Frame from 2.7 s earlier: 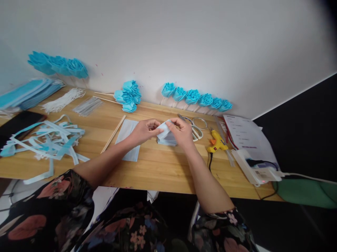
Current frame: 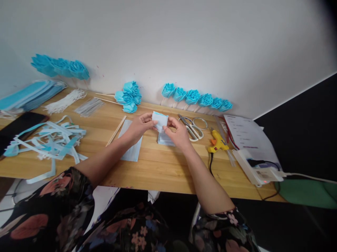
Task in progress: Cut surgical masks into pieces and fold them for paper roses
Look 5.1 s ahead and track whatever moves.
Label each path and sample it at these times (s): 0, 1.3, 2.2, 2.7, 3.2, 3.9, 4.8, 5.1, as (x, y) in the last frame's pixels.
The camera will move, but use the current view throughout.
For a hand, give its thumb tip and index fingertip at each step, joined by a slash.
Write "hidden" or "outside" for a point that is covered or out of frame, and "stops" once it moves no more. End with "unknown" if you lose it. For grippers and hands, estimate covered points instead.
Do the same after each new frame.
small folded mask piece: (160, 121) (165, 127) (160, 124) (157, 123) (152, 117) (143, 111) (145, 112) (149, 116)
white-handled scissors: (192, 128) (192, 128) (192, 128) (192, 128) (193, 126) (186, 119) (168, 131) (169, 129)
left hand: (159, 122)/(158, 119) (161, 127)/(160, 129) (159, 121)/(154, 125) (161, 126)/(160, 122) (155, 117)/(154, 116) (146, 109)/(142, 109) (148, 111)/(145, 110) (155, 117)/(152, 115)
right hand: (163, 127)/(162, 119) (170, 120)/(170, 122) (167, 126)/(165, 116) (165, 127)/(162, 117) (186, 124)/(183, 120) (185, 123)/(173, 119) (172, 133)/(157, 135) (173, 130)/(158, 132)

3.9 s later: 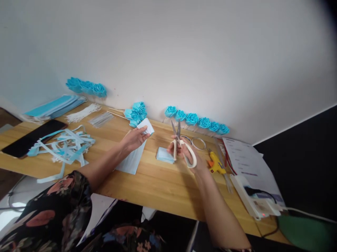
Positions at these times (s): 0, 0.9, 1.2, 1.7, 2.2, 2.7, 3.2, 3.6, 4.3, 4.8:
small folded mask piece: (146, 127) (147, 128) (151, 133) (151, 132) (150, 132) (150, 132) (149, 131) (149, 132) (152, 134) (151, 134)
white-handled scissors: (179, 142) (164, 150) stops
left hand: (149, 126)/(146, 126) (150, 128)/(148, 127) (156, 135)/(154, 132) (156, 134)/(154, 133) (154, 134)/(153, 134) (154, 134)/(153, 132) (153, 133)/(153, 131) (154, 134)/(153, 133) (155, 136)/(156, 134) (155, 136)/(155, 133)
right hand: (180, 144)/(171, 138) (169, 151)/(156, 151) (169, 149)/(157, 148) (173, 147)/(156, 147) (174, 147)/(157, 148) (173, 147)/(156, 149) (170, 148)/(156, 149) (171, 148)/(154, 149) (170, 148)/(160, 138) (168, 148)/(162, 137)

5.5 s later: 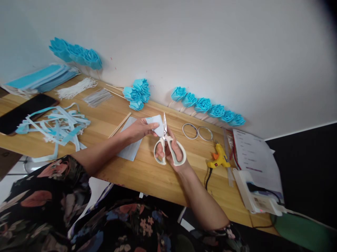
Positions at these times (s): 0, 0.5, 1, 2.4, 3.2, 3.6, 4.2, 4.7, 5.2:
small folded mask piece: (156, 125) (155, 124) (156, 127) (155, 126) (154, 126) (156, 128) (162, 130) (158, 129) (160, 136)
white-handled scissors: (167, 141) (167, 141) (165, 141) (189, 132) (195, 137) (197, 141) stops
left hand: (160, 126)/(161, 128) (160, 125)/(159, 128) (161, 128)/(159, 132) (160, 126)/(157, 129) (160, 125)/(156, 128) (163, 128)/(160, 129) (163, 129)/(156, 133) (162, 126)/(156, 133) (164, 126)/(158, 137)
right hand: (173, 138)/(162, 126) (171, 140)/(166, 123) (171, 139)/(161, 126) (183, 132)/(184, 120) (193, 134)/(194, 130) (156, 133)/(157, 122) (166, 130)/(164, 128) (181, 125)/(179, 127) (172, 134)/(165, 130)

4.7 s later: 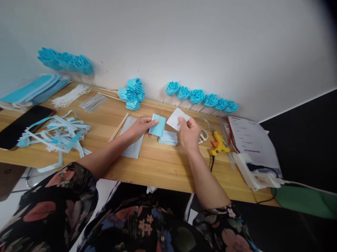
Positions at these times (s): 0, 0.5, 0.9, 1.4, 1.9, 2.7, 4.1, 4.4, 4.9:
small folded mask piece: (157, 125) (160, 131) (159, 131) (161, 131) (158, 127) (166, 122) (163, 127) (164, 128) (165, 124)
left hand: (161, 121)/(156, 129) (162, 121)/(158, 132) (159, 115)/(158, 131) (160, 119)/(160, 130) (154, 113)/(161, 125) (164, 128)/(165, 124) (163, 126)/(159, 131) (162, 125)/(159, 130) (158, 119)/(158, 124)
right hand: (179, 118)/(177, 120) (171, 127)/(164, 125) (168, 130)/(157, 129) (172, 128)/(163, 126) (161, 134)/(156, 124) (171, 122)/(168, 115) (168, 124)/(168, 125) (170, 123)/(170, 129) (181, 118)/(180, 120)

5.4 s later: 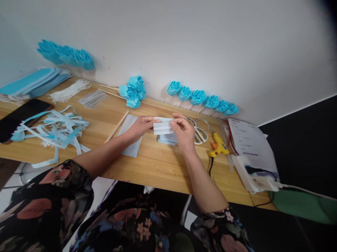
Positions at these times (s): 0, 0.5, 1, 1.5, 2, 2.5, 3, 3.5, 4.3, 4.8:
small folded mask piece: (163, 126) (164, 126) (163, 126) (163, 128) (166, 124) (166, 125) (163, 124) (173, 124) (171, 136) (170, 136)
left hand: (164, 122)/(161, 127) (163, 122)/(164, 127) (163, 122)/(162, 126) (164, 131)/(161, 133) (165, 130)/(159, 136) (165, 129)/(164, 130) (163, 122)/(160, 122) (164, 122)/(164, 119) (160, 161)/(166, 152) (156, 152)/(158, 152)
right hand: (171, 122)/(171, 123) (172, 121)/(174, 122) (171, 121)/(171, 119) (170, 122)/(169, 125) (174, 119)/(173, 122) (172, 121)/(172, 117) (169, 122)/(168, 120) (177, 122)/(180, 124) (174, 134)/(177, 137) (173, 134)/(176, 136)

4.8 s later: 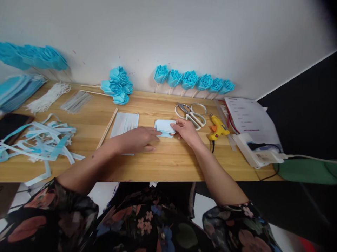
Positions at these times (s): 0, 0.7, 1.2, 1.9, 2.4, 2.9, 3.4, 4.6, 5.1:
large pleated mask sheet: (124, 130) (124, 130) (124, 130) (124, 130) (124, 135) (151, 111) (154, 113) (157, 118) (156, 119)
left hand: (154, 147)/(156, 146) (161, 143)/(166, 140) (161, 149)/(161, 146) (149, 137)/(151, 135) (131, 136)/(131, 139) (155, 123)/(158, 123) (148, 108)/(145, 116) (151, 113)/(151, 123) (146, 108)/(144, 119)
right hand: (169, 124)/(172, 126) (172, 123)/(172, 125) (165, 132)/(161, 125) (165, 132)/(161, 125) (164, 128)/(159, 125) (154, 110)/(150, 115) (163, 111)/(162, 115) (169, 110)/(170, 122) (171, 111)/(169, 113)

